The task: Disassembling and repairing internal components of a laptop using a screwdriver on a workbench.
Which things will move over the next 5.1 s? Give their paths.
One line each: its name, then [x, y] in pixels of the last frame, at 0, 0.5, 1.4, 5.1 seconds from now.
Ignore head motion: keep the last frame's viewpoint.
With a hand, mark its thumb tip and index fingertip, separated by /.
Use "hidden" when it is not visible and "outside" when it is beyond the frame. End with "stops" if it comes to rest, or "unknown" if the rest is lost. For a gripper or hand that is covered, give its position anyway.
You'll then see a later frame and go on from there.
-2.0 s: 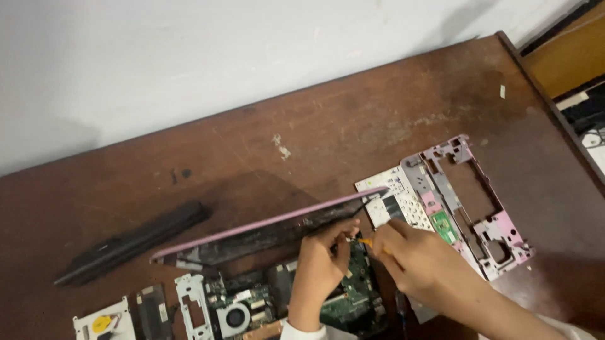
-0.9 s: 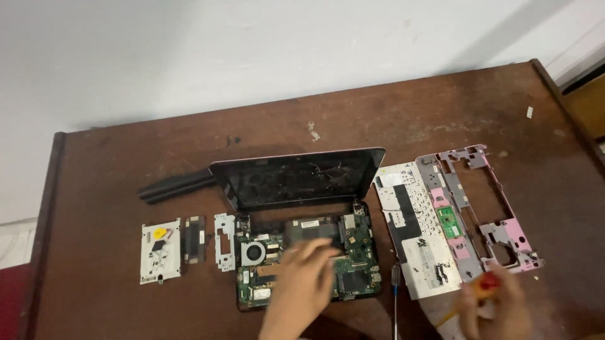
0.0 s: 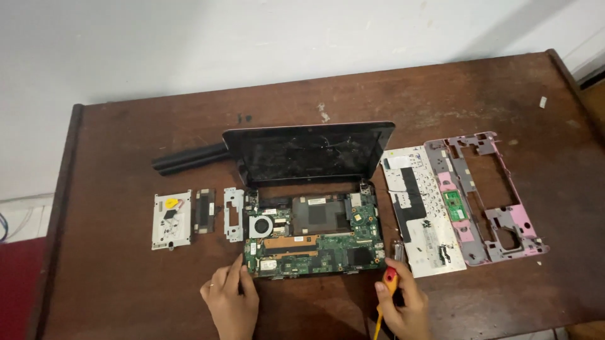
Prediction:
yellow screwdriver with red cap: [386, 297] [434, 310] [408, 281] [354, 275]
thin metal screwdriver with blue and clear handle: [399, 257] [399, 257] [387, 234] [392, 218]
left hand: [243, 269]/[242, 257] [242, 267]/[243, 260] [244, 267]/[243, 260] [359, 264]/[375, 278]
right hand: [381, 285]/[387, 263] [419, 301]/[423, 310] [395, 253]/[400, 259] [423, 238]/[410, 227]

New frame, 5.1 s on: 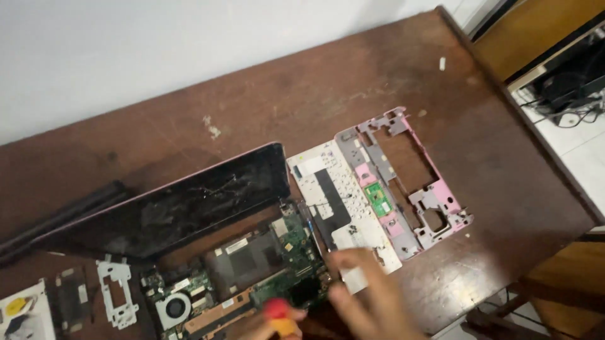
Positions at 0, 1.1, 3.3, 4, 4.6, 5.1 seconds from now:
yellow screwdriver with red cap: [282, 324] outside hidden [305, 211] [283, 202] [287, 200]
left hand: [284, 310]/[309, 317] outside [290, 259]/[287, 253] [285, 262]/[283, 248] [273, 253]/[266, 224] [271, 209]/[289, 182]
right hand: [332, 285]/[325, 260] [294, 296]/[288, 290] unknown

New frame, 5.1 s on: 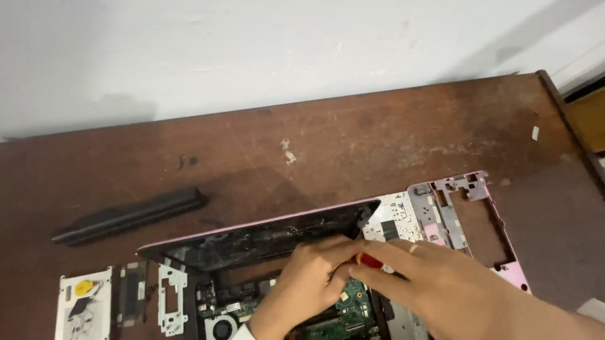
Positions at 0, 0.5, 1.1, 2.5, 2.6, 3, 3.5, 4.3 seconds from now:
yellow screwdriver with red cap: [367, 259] [361, 260] [354, 260] [355, 268] [352, 262] [359, 259] [381, 263] [478, 323]
left hand: [348, 264]/[375, 242] [360, 268]/[359, 256] [350, 257]/[367, 248] [351, 264]/[362, 266] [351, 266]/[355, 273] [346, 263]/[369, 258] [353, 264]/[374, 258] outside/[210, 323]
right hand: [395, 311]/[350, 265] [347, 275]/[382, 270] [355, 278]/[374, 263] [356, 274]/[371, 276] [350, 271]/[371, 275] [369, 275]/[367, 272] [372, 268]/[383, 257] [476, 307]/[478, 295]

